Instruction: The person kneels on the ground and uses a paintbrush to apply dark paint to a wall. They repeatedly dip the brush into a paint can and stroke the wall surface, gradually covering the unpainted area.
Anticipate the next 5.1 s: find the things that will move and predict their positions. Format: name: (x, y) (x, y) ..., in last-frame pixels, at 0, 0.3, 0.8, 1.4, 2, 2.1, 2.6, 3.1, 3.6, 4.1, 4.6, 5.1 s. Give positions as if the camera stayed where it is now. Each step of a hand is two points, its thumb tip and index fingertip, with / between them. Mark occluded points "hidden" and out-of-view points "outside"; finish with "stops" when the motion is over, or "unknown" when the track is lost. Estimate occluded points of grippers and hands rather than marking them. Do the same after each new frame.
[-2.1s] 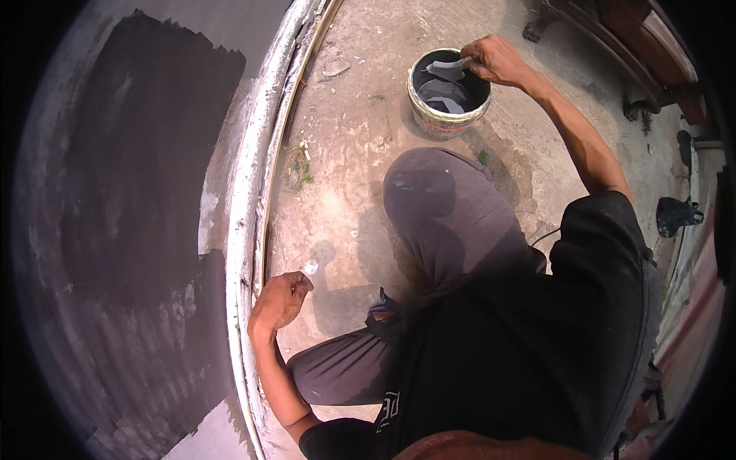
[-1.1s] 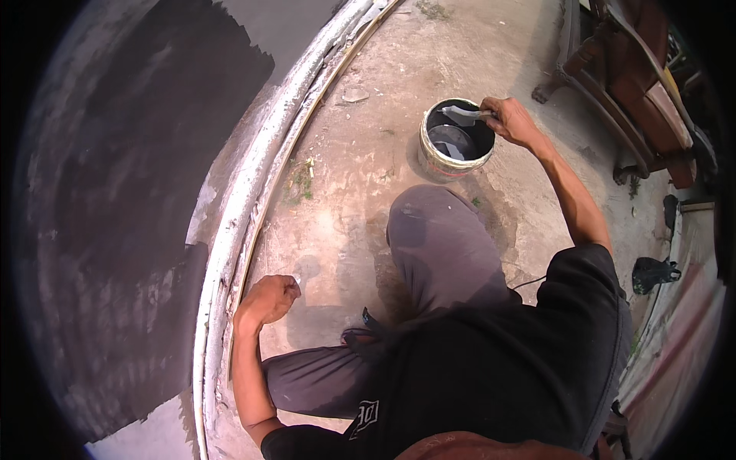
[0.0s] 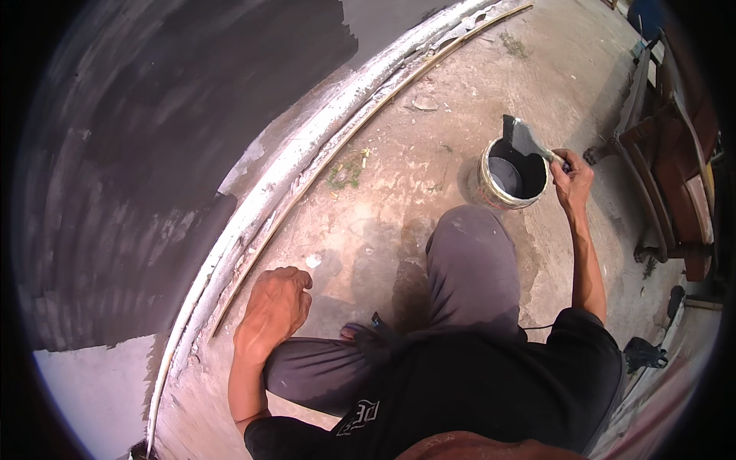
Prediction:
gray paintbrush: (532, 145) (391, 85) (345, 84) (356, 75) (301, 134) (309, 133) (538, 151) (513, 173) (534, 151) (524, 163) (538, 157) (527, 162)
left hand: (303, 294)/(306, 287) (307, 340)/(314, 319) (300, 340)/(300, 333) (296, 348)/(303, 328) (303, 366)/(305, 343) (299, 363)/(301, 339) (295, 320)/(303, 293) (294, 307)/(302, 287) (296, 311)/(305, 290) stops
right hand: (552, 162)/(551, 154) (407, 98)/(408, 94) (350, 99)/(352, 94) (374, 82)/(375, 76) (321, 137)/(320, 132) (333, 133)/(331, 128) (555, 148)/(556, 142) (527, 170)/(525, 163) (546, 165)/(545, 156) (544, 167)/(539, 160) (552, 167)/(551, 160) (545, 166)/(543, 159)

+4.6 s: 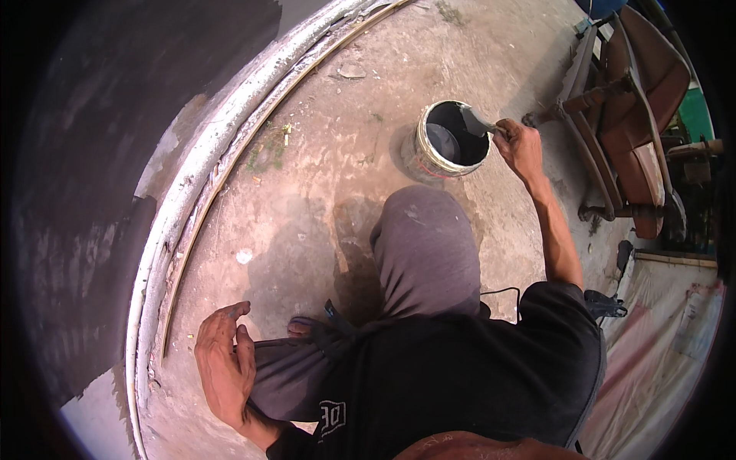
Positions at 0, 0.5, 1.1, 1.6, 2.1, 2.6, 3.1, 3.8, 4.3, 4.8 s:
gray paintbrush: (482, 125) (469, 131) (463, 144) (486, 110) (184, 166) (190, 126) (174, 154) (277, 30) (462, 83) (461, 136)
left hand: (238, 333)/(241, 309) (237, 333)/(240, 308) (237, 333)/(241, 309) (254, 348)/(254, 320) (289, 370)/(283, 348) (285, 393)/(282, 371) (290, 397)/(286, 374) (288, 389)/(288, 366) (274, 379)/(278, 352) (264, 348)/(265, 320)
right hand: (497, 136)/(496, 128) (489, 135)/(486, 128) (487, 143)/(486, 138) (510, 122)/(509, 112) (208, 154)/(202, 148) (212, 123)/(212, 114) (186, 176)/(186, 165) (293, 37)/(296, 32) (489, 79)/(488, 76) (477, 137)/(476, 128)

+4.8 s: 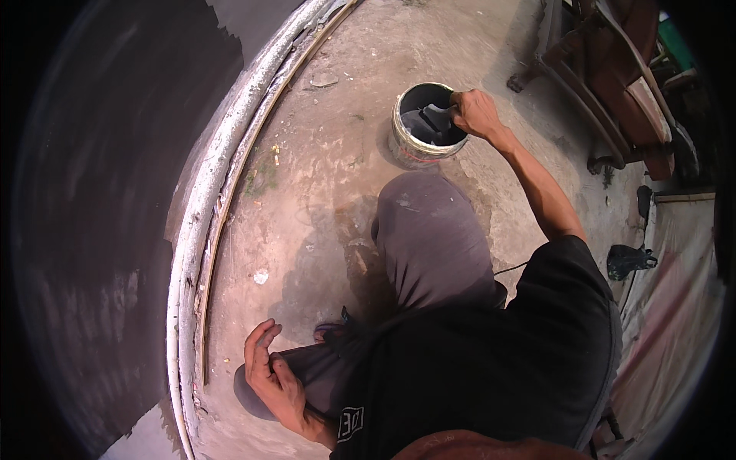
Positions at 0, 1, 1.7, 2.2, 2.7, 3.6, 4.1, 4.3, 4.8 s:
gray paintbrush: (442, 116) (444, 111) (457, 96) (446, 108) (453, 104) (185, 206) (172, 233) (174, 230) (172, 217)
left hand: (278, 359)/(276, 333) (279, 358)/(279, 329) (291, 359)/(290, 328) (288, 363)/(288, 331) (298, 360)/(293, 331) (325, 379)/(314, 358) (335, 400)/(313, 375) (334, 399)/(317, 376) (336, 397)/(321, 376)
right hand: (458, 113)/(454, 104) (466, 110)/(468, 109) (476, 100)/(473, 94) (472, 102)/(471, 102) (476, 101)/(477, 97) (200, 180)/(194, 173) (178, 217)/(171, 217) (180, 213)/(173, 215) (180, 198)/(172, 200)

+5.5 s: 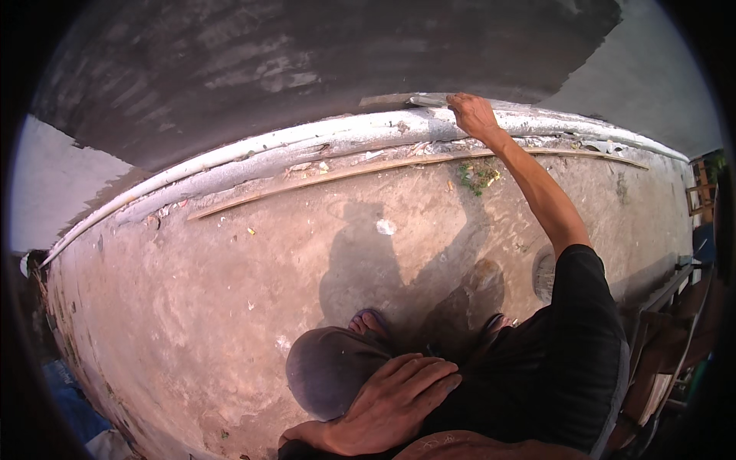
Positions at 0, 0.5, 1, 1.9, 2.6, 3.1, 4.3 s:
gray paintbrush: (431, 101) (380, 106) (458, 113) (460, 111) (407, 97) (565, 102) (583, 279)
left hand: (432, 397)/(459, 376) (433, 390)/(459, 370) (424, 391)/(451, 375) (420, 392)/(449, 378) (417, 391)/(447, 371) (413, 371)/(454, 354) (429, 327)/(456, 307)
right hand: (454, 107)/(447, 100) (409, 122)/(406, 110) (452, 134)/(458, 130) (463, 134)/(467, 129) (426, 123)/(429, 114) (585, 104)/(582, 109) (589, 289)/(593, 287)

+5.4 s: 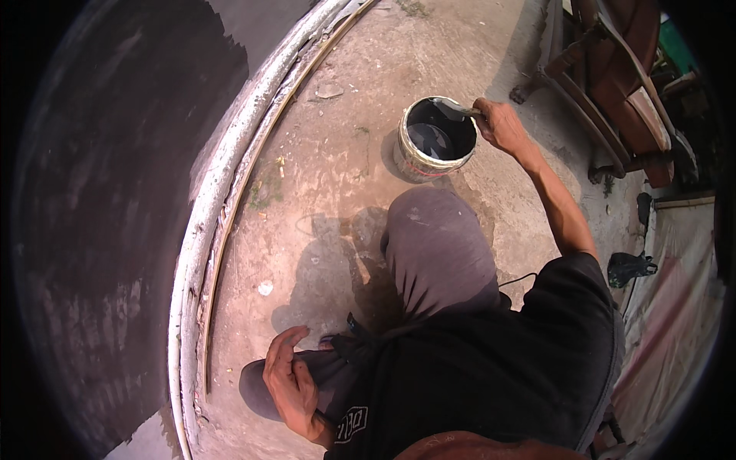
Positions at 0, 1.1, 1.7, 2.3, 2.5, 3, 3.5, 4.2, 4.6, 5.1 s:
gray paintbrush: (455, 110) (266, 72) (260, 71) (244, 96) (235, 108) (258, 74) (232, 112) (226, 123) (358, 79) (442, 134)
left hand: (296, 366)/(302, 334) (330, 391)/(323, 365) (332, 381)/(327, 360) (329, 395)/(319, 371) (330, 396)/(319, 373) (335, 394)/(329, 372) (336, 397)/(325, 375) (335, 398)/(324, 376) (303, 391)/(306, 363) (290, 379)/(292, 347)
right hand: (477, 117)/(477, 113) (272, 72)/(279, 76) (267, 58)/(274, 65) (245, 77)/(250, 82) (238, 89)/(241, 94) (265, 61)/(269, 70) (244, 95)/(249, 101) (239, 110)/(241, 115) (393, 76)/(390, 73) (456, 126)/(456, 120)

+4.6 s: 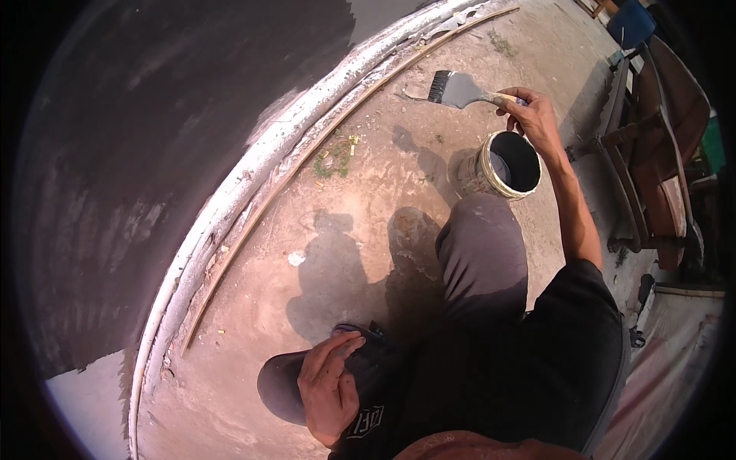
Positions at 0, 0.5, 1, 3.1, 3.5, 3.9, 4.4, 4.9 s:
gray paintbrush: (470, 92) (509, 166) (525, 149) (397, 85) (280, 103) (254, 131) (275, 110) (320, 71)
left hand: (344, 373)/(358, 342) (333, 357)/(348, 322) (340, 334)/(353, 303) (360, 358)/(371, 330) (382, 383)/(387, 353) (394, 385)/(389, 357) stops
right hand: (503, 102)/(498, 98) (522, 163)/(523, 158) (539, 159)/(537, 154) (436, 87)/(430, 77) (302, 94)/(294, 88) (267, 117)/(259, 117) (292, 91)/(281, 94) (341, 61)/(332, 62)

